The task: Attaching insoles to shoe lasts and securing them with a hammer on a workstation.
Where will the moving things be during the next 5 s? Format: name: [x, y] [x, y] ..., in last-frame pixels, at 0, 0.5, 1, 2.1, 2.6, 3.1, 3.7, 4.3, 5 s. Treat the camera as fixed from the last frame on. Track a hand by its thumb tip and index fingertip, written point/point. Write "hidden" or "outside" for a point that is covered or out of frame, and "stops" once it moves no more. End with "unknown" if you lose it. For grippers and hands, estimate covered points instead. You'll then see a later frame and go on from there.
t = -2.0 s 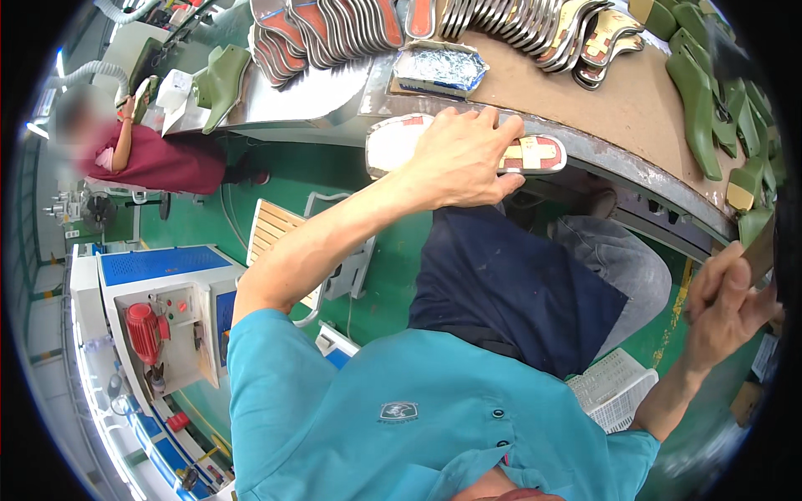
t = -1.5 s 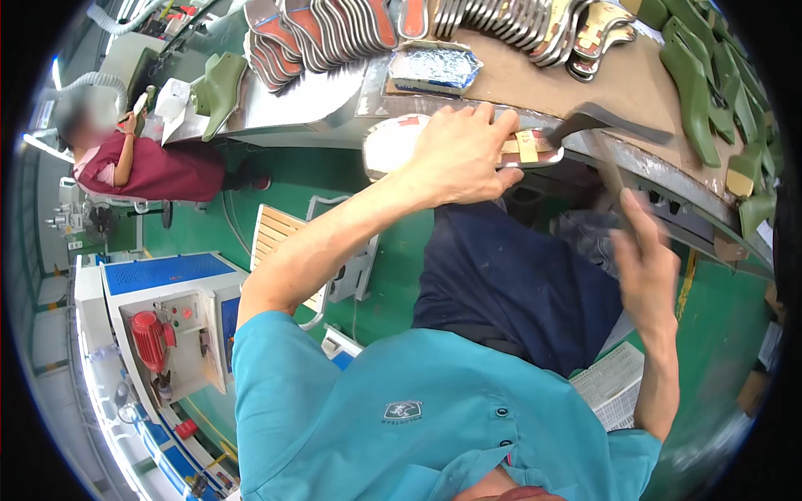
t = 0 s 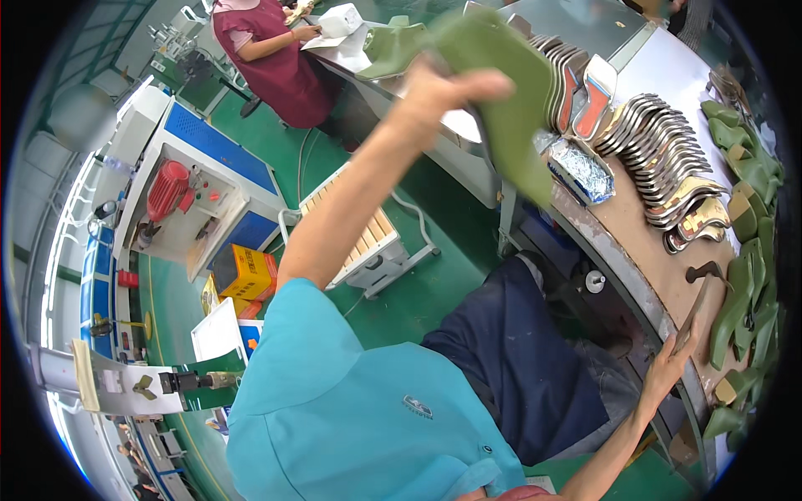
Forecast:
wooden-handled hammer: [697, 304] [700, 308] [698, 303] [672, 282] [669, 277] [662, 276] [660, 290] stops
green shoe last with insole: [495, 94] [408, 77] [413, 57] [418, 62] stops
orange and grey insole: hidden hidden hidden hidden [491, 53] [487, 42] [457, 41] [496, 70] [650, 257]
green shoe last: hidden hidden hidden hidden hidden [746, 388] [729, 421] [721, 424] [631, 318]
left hand: [502, 87]/[502, 57] [424, 103]/[390, 99] [414, 77]/[391, 79] [503, 76]/[475, 65] [510, 72]/[476, 59] [492, 53]/[476, 37] [467, 46]/[466, 49] [480, 64]/[502, 75] [606, 254]/[617, 301]
right hand: [675, 337]/[696, 317] [677, 339]/[696, 322] [674, 338]/[695, 320] [660, 325]/[676, 306] [655, 324]/[672, 304] [648, 322]/[664, 311] [708, 429]/[697, 429] [688, 435]/[694, 431] [671, 288]/[702, 280]

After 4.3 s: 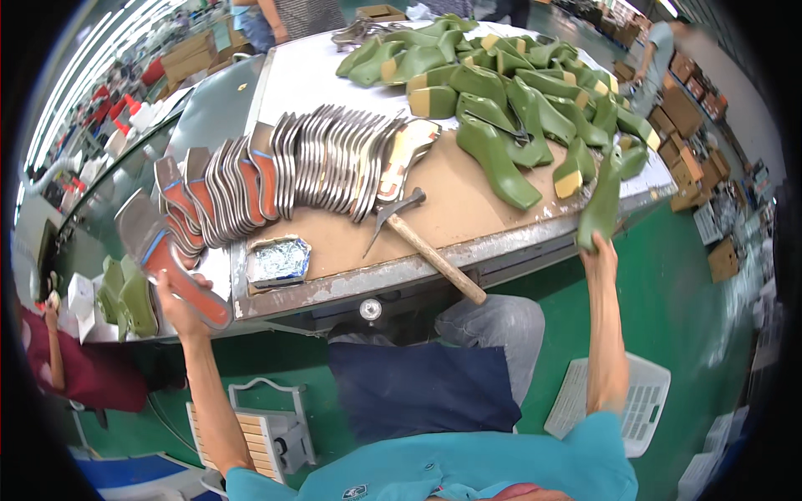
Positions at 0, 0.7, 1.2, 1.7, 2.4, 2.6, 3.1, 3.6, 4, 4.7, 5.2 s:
wooden-handled hammer: [422, 248] [422, 248] [422, 248] [422, 248] [422, 248] [422, 248] [422, 248] [448, 207] [486, 218] [492, 227] [489, 238]
orange and grey insole: [169, 263] [376, 254] [314, 281] [303, 305] [298, 300] [301, 301] [314, 301] [311, 303] [316, 306] [318, 307] [319, 312]
green shoe last: [604, 198] [382, 344] [320, 348] [307, 334] [333, 325] [337, 324] [318, 324] [312, 326] [317, 330] [321, 334] [325, 333]
left hand: [157, 273]/[176, 260] [341, 303]/[396, 305] [224, 307]/[256, 249] [259, 324]/[238, 300] [246, 231]/[249, 233] [247, 234]/[251, 226] [349, 275]/[344, 267] [368, 285]/[363, 280] [368, 292]/[365, 287] [362, 319]/[353, 280] [367, 316]/[352, 280]
right hand: [595, 234]/[595, 225] [403, 262]/[422, 217] [403, 322]/[394, 278] [375, 316]/[352, 290] [343, 322]/[329, 300] [343, 322]/[329, 298] [409, 300]/[391, 261] [459, 251]/[448, 222] [490, 285]/[487, 246] [501, 289]/[496, 254] [497, 304]/[499, 263]

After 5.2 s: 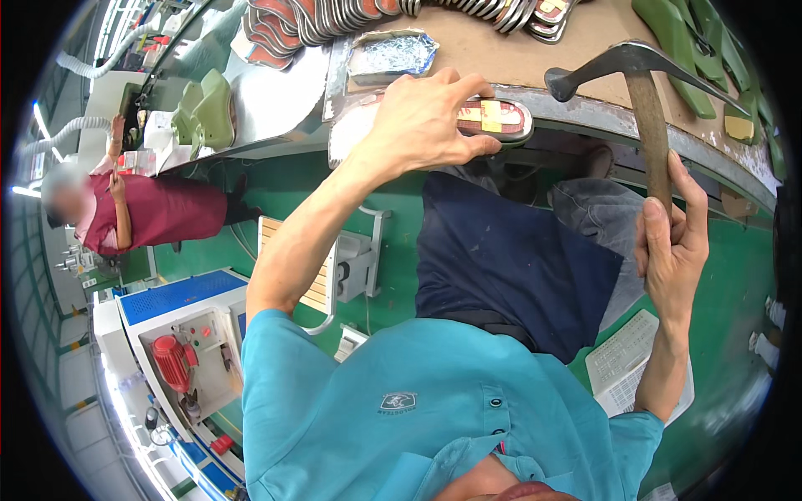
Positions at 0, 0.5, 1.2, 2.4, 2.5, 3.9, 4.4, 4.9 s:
wooden-handled hammer: [650, 123] [647, 106] hidden [596, 142] [613, 135] [583, 129] [643, 86] [633, 82]
orange and grey insole: [429, 124] [427, 126] [438, 126] [427, 132] [427, 133] [430, 133] [379, 141] hidden
green shoe last: [434, 142] [429, 145] [442, 147] [434, 153] [434, 153] [436, 153] [412, 155] [233, 111]
left hand: [489, 145]/[481, 97] [502, 146]/[484, 96] [509, 156]/[475, 109] [475, 158]/[453, 93] [475, 158]/[454, 95] [488, 154]/[457, 73] [455, 111]/[421, 54] [252, 100]/[224, 110]
right hand: [654, 200]/[670, 152] [656, 203]/[668, 145] [725, 192]/[714, 162] [609, 196]/[620, 152] [622, 193]/[634, 149] [580, 198]/[594, 159] [653, 131]/[651, 95] [650, 128]/[648, 95]

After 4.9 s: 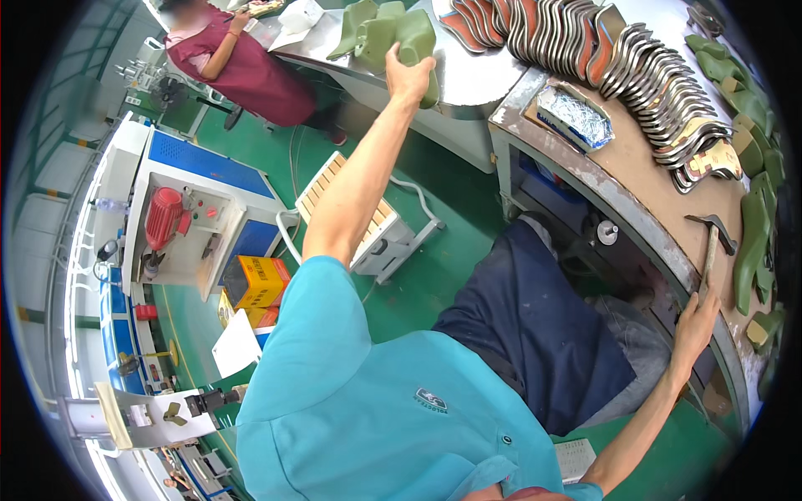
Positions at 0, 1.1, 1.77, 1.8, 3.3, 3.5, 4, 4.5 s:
wooden-handled hammer: [709, 257] [705, 277] stops
green shoe last: [416, 50] [422, 35] [403, 46] stops
orange and grey insole: hidden [690, 147] [701, 136] [700, 133] [667, 192] [668, 189] [672, 177] [616, 262]
green shoe last: hidden hidden hidden hidden [776, 258] hidden hidden [593, 250]
left hand: [432, 55]/[396, 42] [443, 32]/[443, 13] [700, 182]/[709, 163] [701, 180]/[710, 160] [676, 195]/[677, 192] [675, 189]/[675, 187] [685, 180]/[685, 177] [582, 195]/[631, 229]
right hand: [700, 297]/[713, 273] [736, 285]/[758, 293] [758, 343]/[763, 345] [756, 340]/[762, 343] unknown

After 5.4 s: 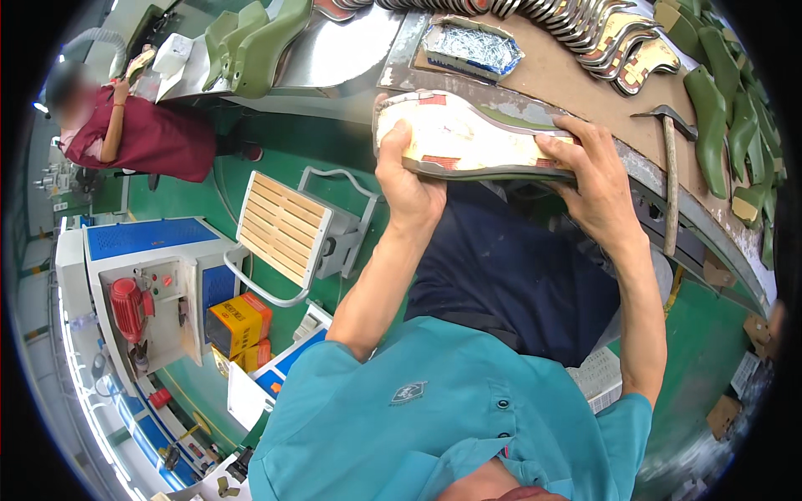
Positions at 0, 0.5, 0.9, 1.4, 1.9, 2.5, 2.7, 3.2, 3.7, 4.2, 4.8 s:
wooden-handled hammer: [670, 173] [670, 173] [670, 173] [670, 173] [670, 173] [689, 174] [674, 185] [642, 174] [694, 200] hidden [634, 169]
orange and grey insole: [474, 138] [470, 133] [474, 118] [469, 118] [481, 122] stops
left hand: [400, 123]/[395, 91] [397, 121]/[398, 90] [421, 63]/[412, 38] [483, 37]/[474, 30] [550, 113]/[545, 104] [550, 135]/[547, 130] [559, 139]/[556, 132] [563, 147]/[560, 132] [533, 163]/[545, 115] [541, 169]/[547, 117] [541, 170]/[542, 122]
right hand: [557, 178]/[546, 134] [551, 175]/[543, 133] [546, 168]/[535, 124] [544, 170]/[531, 126] [625, 155]/[648, 117] [683, 226]/[695, 196] [664, 243]/[680, 209] [656, 250]/[673, 210] [671, 264]/[695, 229] [728, 291]/[774, 262] [647, 235]/[663, 197]

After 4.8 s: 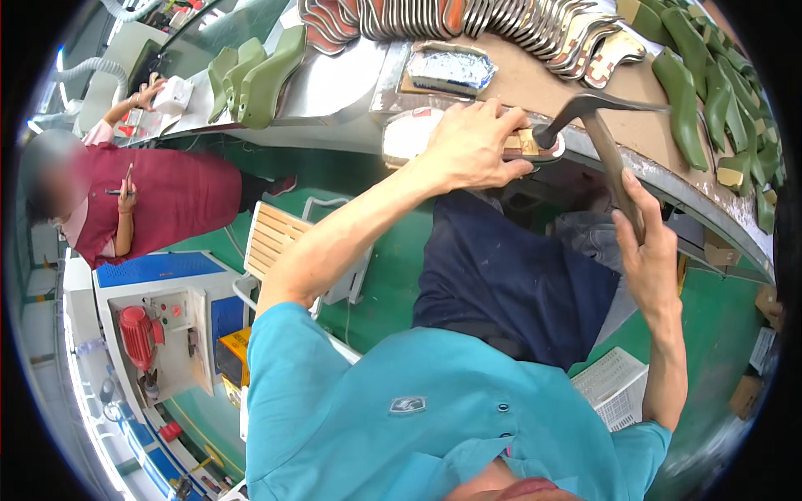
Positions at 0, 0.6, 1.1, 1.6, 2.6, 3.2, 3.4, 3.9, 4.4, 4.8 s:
wooden-handled hammer: [609, 157] [685, 166] [631, 169] [666, 122] [649, 140] [649, 145] [648, 144] [649, 149] stops
green shoe last: [269, 79] [269, 79] [269, 79] [269, 79] [269, 79] [269, 79] [269, 63] [234, 65] hidden hidden
orange and grey insole: [472, 139] [474, 140] [477, 142] [471, 142] hidden [333, 76] [324, 75] [279, 73] hidden hidden
green shoe last: [475, 158] [476, 160] [479, 165] [470, 168] [311, 88] [304, 67] [293, 68] [257, 64] [227, 67] [227, 67]
orange and grey insole: hidden hidden hidden hidden hidden hidden hidden [318, 37] [292, 26] [277, 23]
left hand: [527, 172]/[524, 129] [529, 170]/[524, 125] [525, 174]/[518, 110] [518, 174]/[518, 125] [325, 108]/[313, 99] [309, 107]/[260, 98] [301, 104]/[256, 97] [261, 90]/[224, 93] [285, 47]/[280, 53] [310, 41]/[314, 41]
right hand: [632, 217]/[640, 178] [641, 239]/[666, 207] [630, 239]/[648, 201] [659, 180]/[669, 145] [656, 180]/[661, 152] [656, 188]/[661, 160] [657, 189]/[662, 159] [657, 193]/[664, 167] [672, 176]/[690, 162] [704, 161]/[697, 157]

